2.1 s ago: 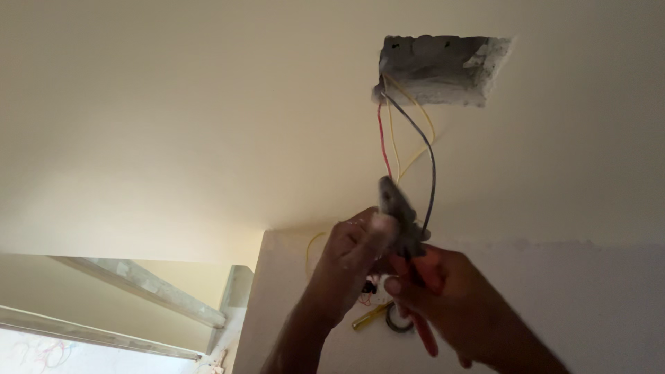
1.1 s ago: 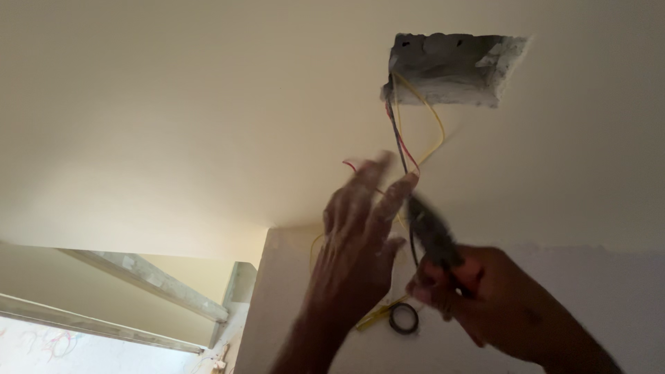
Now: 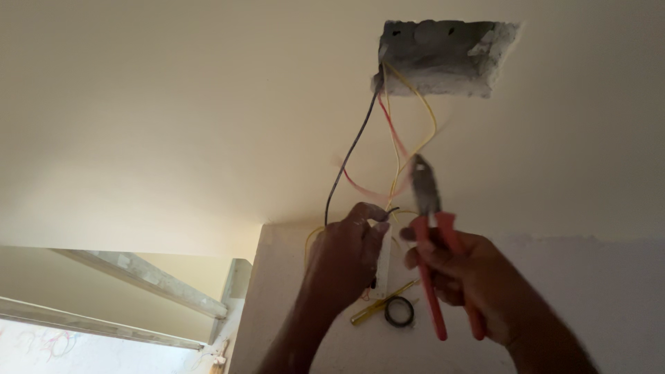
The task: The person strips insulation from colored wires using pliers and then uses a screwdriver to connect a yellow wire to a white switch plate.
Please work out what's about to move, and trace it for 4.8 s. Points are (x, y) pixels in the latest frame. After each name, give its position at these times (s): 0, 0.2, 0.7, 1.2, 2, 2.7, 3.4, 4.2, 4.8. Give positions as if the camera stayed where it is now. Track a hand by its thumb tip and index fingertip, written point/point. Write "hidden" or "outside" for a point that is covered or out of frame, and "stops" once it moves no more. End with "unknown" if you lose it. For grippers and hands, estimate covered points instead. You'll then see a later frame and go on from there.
red-handled pliers: (434, 229) (421, 244) (416, 264) (414, 259) (411, 262) (408, 264) (409, 268) (415, 265) (420, 264)
left hand: (380, 226)/(379, 226) (372, 217)/(375, 217) (387, 235)/(385, 238) (385, 237)/(382, 243) (381, 238)/(381, 238) (377, 240)/(373, 242) (373, 242)/(371, 243) (382, 241)/(377, 243) (387, 231)/(389, 246)
right hand: (424, 242)/(412, 237) (416, 261)/(414, 266) (407, 280)/(408, 291) (404, 275)/(407, 281) (402, 278)/(407, 286) (397, 280)/(397, 286) (388, 279)/(386, 300) (394, 277)/(400, 294) (404, 275)/(406, 294)

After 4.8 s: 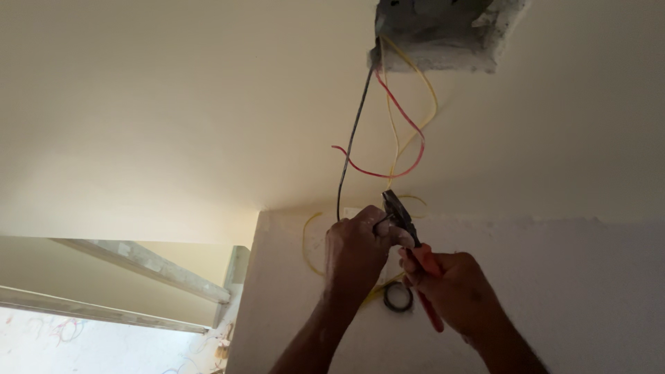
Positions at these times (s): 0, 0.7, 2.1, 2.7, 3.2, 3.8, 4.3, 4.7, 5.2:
red-handled pliers: (418, 249) (419, 266) (440, 252) (424, 252) (424, 252) (424, 252) (424, 252) (424, 252) (434, 258)
black wire: (351, 140) (351, 142) (337, 131) (337, 131) (329, 140) (346, 139) (342, 142) (388, 164) (388, 164)
white switch plate: (382, 259) (382, 259) (382, 259) (382, 259) (382, 259) (382, 259) (382, 259) (369, 251) (372, 251)
yellow screwdriver: (378, 291) (378, 291) (378, 291) (340, 299) (374, 297) (386, 261) (407, 293) (411, 306) (411, 306)
left hand: (386, 216)/(388, 231) (379, 214)/(384, 223) (370, 183)/(368, 203) (381, 187)/(378, 199) (370, 226)/(366, 224) (396, 224)/(388, 224) (376, 234)/(390, 214) (369, 272)/(351, 286) (363, 255)/(362, 257)
right hand: (403, 259)/(405, 278) (415, 246)/(399, 255) (418, 284)/(457, 268) (359, 307)/(354, 294) (381, 295)/(389, 294) (403, 261)/(410, 256) (416, 277)/(428, 260) (408, 281)/(427, 283) (418, 277)/(456, 271)

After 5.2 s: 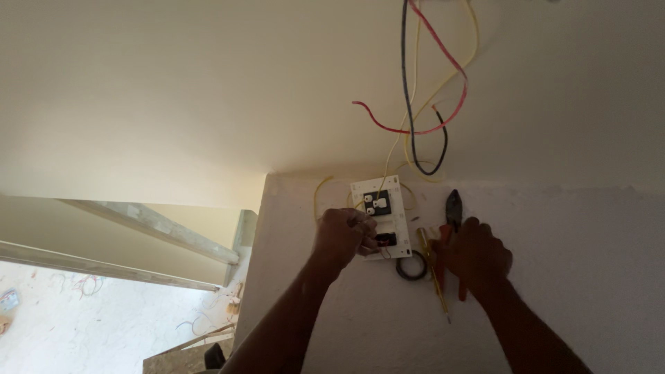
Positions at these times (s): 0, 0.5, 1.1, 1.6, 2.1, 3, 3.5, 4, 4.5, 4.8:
red-handled pliers: (453, 226) (473, 232) (428, 244) (416, 240) (416, 233) (447, 234) (456, 293) stops
black wire: (410, 119) (410, 119) (410, 119) (410, 119) (410, 119) (410, 119) (417, 116) (408, 113) (388, 110) (381, 111)
white switch plate: (382, 218) (382, 217) (380, 216) (379, 217) (378, 202) (389, 208) (392, 210) (391, 210) stops
left hand: (372, 222)/(371, 224) (372, 213)/(373, 217) (386, 215)/(390, 224) (389, 218)/(387, 229) (401, 228)/(372, 233) (392, 208)/(404, 211) (391, 206)/(396, 203) (390, 205)/(397, 209) (387, 198)/(389, 196) (390, 199)/(394, 198)
right hand: (428, 244)/(468, 240) (465, 229)/(464, 232) (428, 266)/(432, 274) (421, 264)/(428, 270) (419, 258)/(429, 269) (443, 261)/(472, 263) (427, 201)/(434, 172) (431, 208)/(424, 201) (403, 229)/(396, 215) (411, 223)/(419, 222)

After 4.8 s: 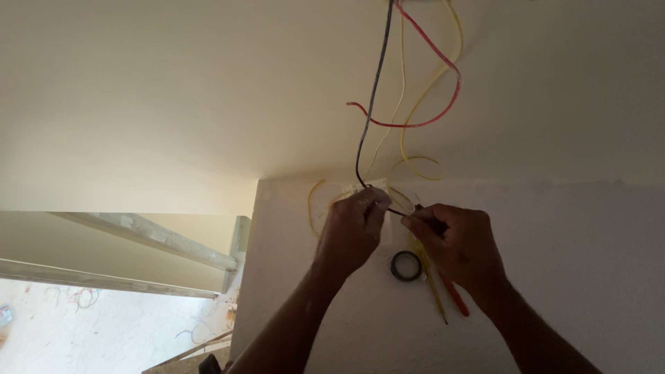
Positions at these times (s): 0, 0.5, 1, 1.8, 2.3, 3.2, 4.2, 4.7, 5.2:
white switch plate: (382, 218) (387, 224) (387, 225) (392, 228) stops
left hand: (384, 200)/(388, 199) (387, 202)/(394, 203) (392, 210)/(396, 212) (389, 221)/(399, 222) (391, 214)/(398, 218) (386, 220)/(397, 219) (378, 217)/(390, 221) (377, 214)/(385, 217) (386, 221)/(395, 220)
right hand: (406, 223)/(413, 222) (416, 221)/(413, 209) (414, 222)/(410, 210) (414, 225)/(420, 242) (411, 230)/(411, 218) (410, 236)/(412, 219) (408, 232)/(408, 224) (407, 240)/(413, 221) (415, 227)/(415, 222)

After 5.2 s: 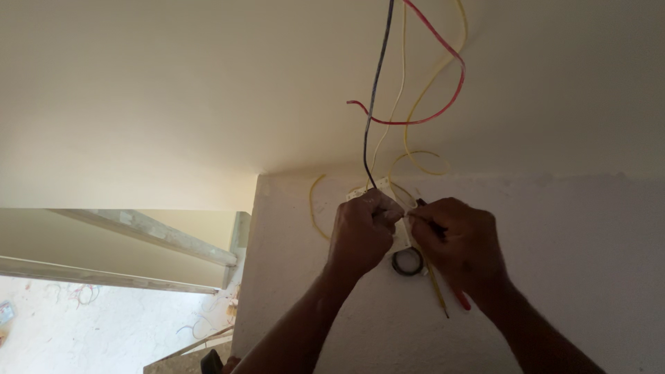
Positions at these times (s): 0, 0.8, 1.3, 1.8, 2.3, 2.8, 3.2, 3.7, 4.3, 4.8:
black wire: (371, 109) (378, 112) (369, 114) (374, 114) (346, 107) (365, 114) stops
white switch plate: (393, 223) (400, 241) (393, 241) (396, 218) (382, 215) (363, 227) (370, 223) (360, 224) (355, 219) (354, 219)
yellow screwdriver: (437, 291) (437, 291) (437, 291) (437, 291) (437, 291) (437, 291) (412, 272) (391, 256) (474, 186) (471, 189)
left hand: (387, 215)/(395, 214) (400, 217)/(405, 222) (392, 213)/(394, 215) (321, 199)/(317, 209) (312, 190)/(369, 199) (321, 164)/(380, 188) (350, 169)/(394, 192) (350, 174)/(373, 198) (341, 171)/(362, 185) (340, 169)/(361, 191)
right hand: (415, 222)/(416, 216) (426, 226)/(421, 218) (412, 220)/(412, 215) (449, 197)/(446, 195) (429, 212)/(425, 216) (427, 214)/(422, 224) (404, 250)/(410, 243) (384, 264)/(390, 249) (500, 173)/(526, 137) (489, 167)/(513, 144)

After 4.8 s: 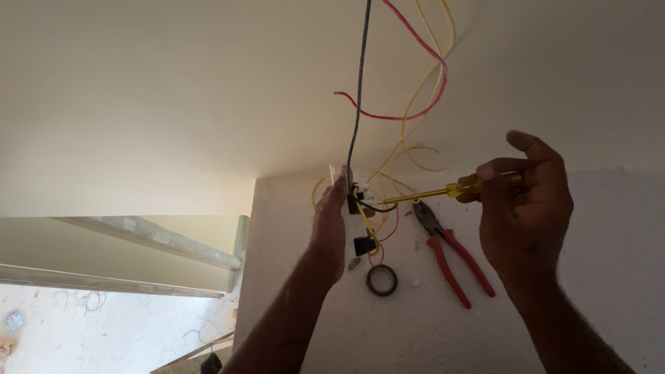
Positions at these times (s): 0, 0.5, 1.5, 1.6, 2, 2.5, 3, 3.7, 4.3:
yellow screwdriver: (457, 189) (440, 201) (429, 215) stops
right hand: (487, 165)/(510, 141) (451, 188)/(451, 179) (443, 213)/(443, 213) (454, 204)/(446, 203) (448, 221)/(446, 216) (449, 219)/(448, 215) (447, 215)/(446, 215) (441, 214)/(444, 215) (450, 200)/(442, 209)

